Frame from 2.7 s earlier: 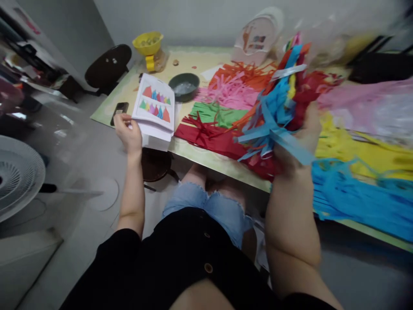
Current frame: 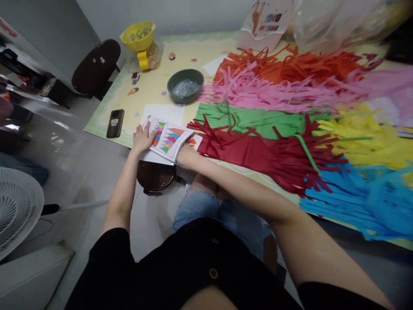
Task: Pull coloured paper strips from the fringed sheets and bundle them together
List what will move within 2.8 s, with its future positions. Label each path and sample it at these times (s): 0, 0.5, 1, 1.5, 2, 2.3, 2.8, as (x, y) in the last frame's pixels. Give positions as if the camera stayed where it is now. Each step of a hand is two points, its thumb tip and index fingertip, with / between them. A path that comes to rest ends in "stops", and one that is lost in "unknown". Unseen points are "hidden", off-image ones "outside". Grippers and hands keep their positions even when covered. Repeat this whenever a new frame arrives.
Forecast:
white packaging bag with tassel picture: (169, 140) (186, 145) (186, 136) (241, 162) (245, 123) (260, 113) (263, 165)
left hand: (156, 131)/(147, 124) (177, 139)/(173, 123) (177, 138)/(173, 119) (234, 179)/(226, 160) (236, 144)/(222, 135) (250, 140)/(234, 128) (242, 141)/(224, 117)

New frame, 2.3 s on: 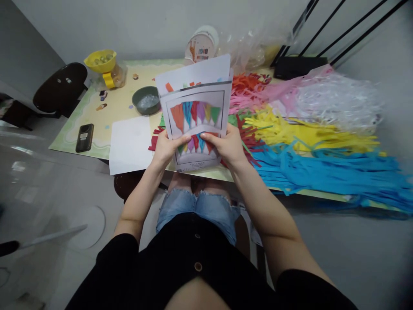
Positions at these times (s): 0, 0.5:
white packaging bag with tassel picture: (195, 117) (203, 153)
left hand: (192, 136)/(184, 130) (183, 137)/(174, 122)
right hand: (198, 134)/(206, 131) (227, 124)/(239, 107)

